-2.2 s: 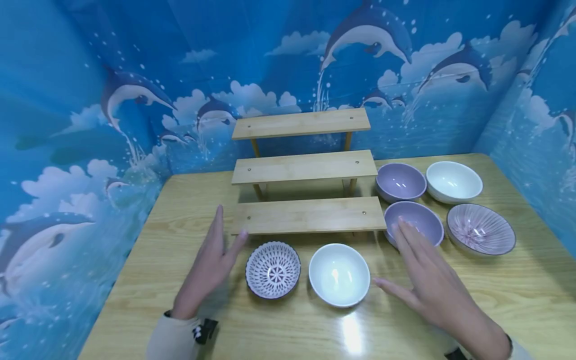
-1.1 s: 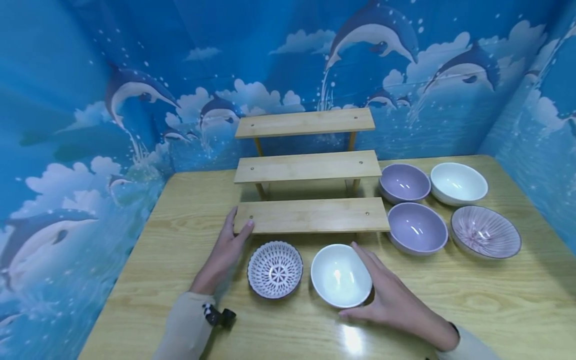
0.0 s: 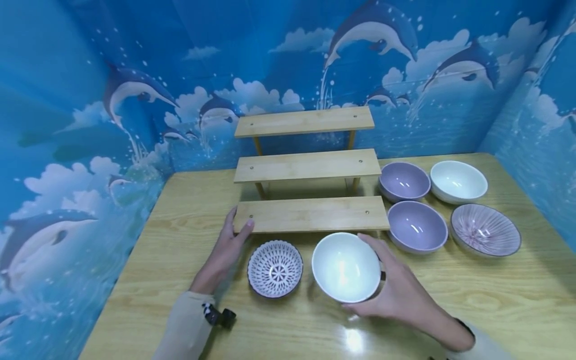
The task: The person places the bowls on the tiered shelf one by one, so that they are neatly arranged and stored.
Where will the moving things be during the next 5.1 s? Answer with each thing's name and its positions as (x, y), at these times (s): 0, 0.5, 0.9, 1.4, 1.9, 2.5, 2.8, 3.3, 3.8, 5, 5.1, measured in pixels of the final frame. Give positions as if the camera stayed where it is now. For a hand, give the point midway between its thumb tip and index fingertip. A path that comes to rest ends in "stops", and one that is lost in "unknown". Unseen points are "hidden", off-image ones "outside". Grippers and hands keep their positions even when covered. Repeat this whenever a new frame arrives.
white bowl: (347, 267) (358, 196) (355, 140) (337, 107) (312, 107) (287, 106) stops
right hand: (351, 271) (365, 198) (360, 140) (341, 105) (316, 106) (291, 107) (288, 107) (310, 121) (329, 198) (278, 268) (277, 269)

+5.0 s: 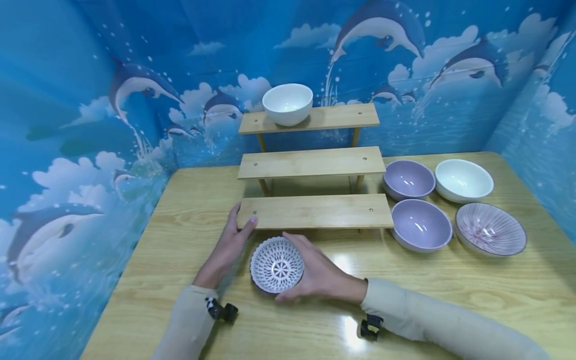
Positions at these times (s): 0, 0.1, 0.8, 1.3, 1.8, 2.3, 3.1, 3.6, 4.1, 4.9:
black-and-white patterned bowl: (277, 265) (277, 265) (313, 253) (367, 188) (385, 127) (362, 105) (343, 101) stops
right hand: (280, 265) (280, 265) (316, 254) (369, 186) (388, 121) (367, 97) (349, 89) (393, 93) (472, 141) (505, 212)

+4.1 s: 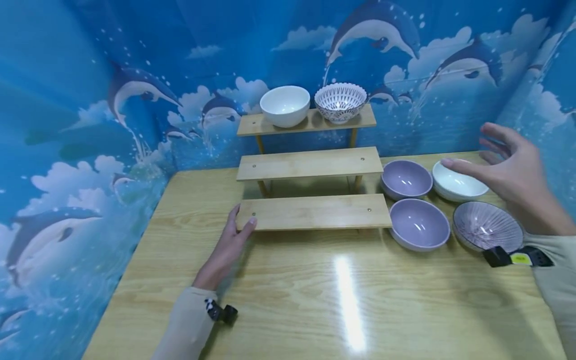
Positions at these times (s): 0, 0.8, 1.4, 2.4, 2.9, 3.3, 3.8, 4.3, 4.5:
purple striped bowl: (487, 228) (487, 228) (488, 227) (464, 179) (389, 153) (350, 149) (306, 150) (284, 151) (286, 152)
right hand: (468, 139) (502, 210) (490, 225) (463, 176) (391, 150) (352, 146) (308, 148) (286, 148) (289, 149)

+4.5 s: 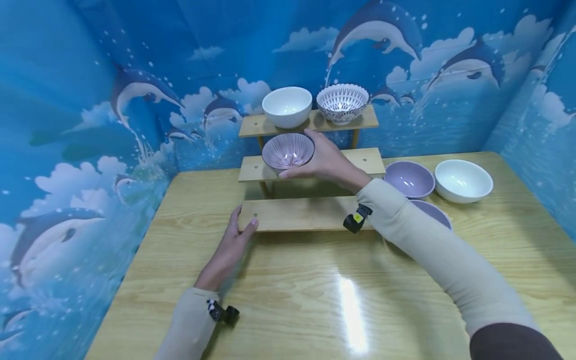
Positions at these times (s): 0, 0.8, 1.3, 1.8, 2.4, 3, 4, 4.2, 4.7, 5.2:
plain purple bowl: (432, 216) (432, 216) (432, 216) (425, 227) (436, 216) (430, 171) (349, 149) stops
right hand: (291, 150) (395, 177) (427, 214) (427, 225) (439, 215) (434, 171) (353, 147) (351, 146) (387, 148) (443, 163)

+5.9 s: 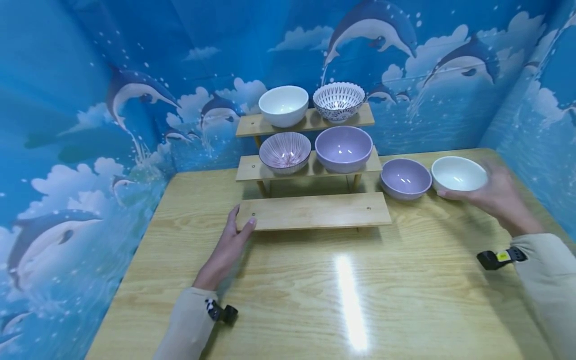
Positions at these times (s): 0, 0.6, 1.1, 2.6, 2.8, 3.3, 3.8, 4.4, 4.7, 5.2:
white bowl: (460, 176) (457, 175) (467, 168) (373, 200) (356, 202) (310, 204) (293, 204) stops
right hand: (457, 179) (455, 176) (462, 169) (374, 198) (356, 201) (310, 203) (295, 202) (379, 193) (418, 187) (424, 182)

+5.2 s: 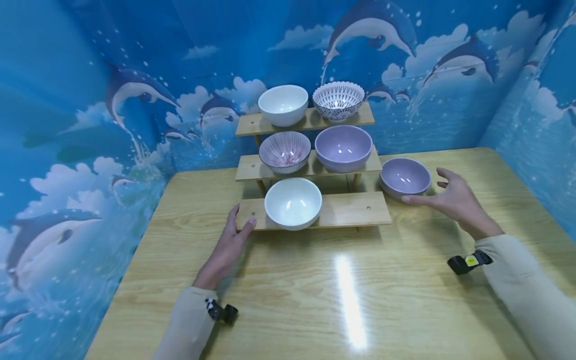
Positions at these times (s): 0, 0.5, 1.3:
plain purple bowl: (406, 178) (404, 175) (421, 178)
right hand: (423, 181) (410, 175) (427, 179)

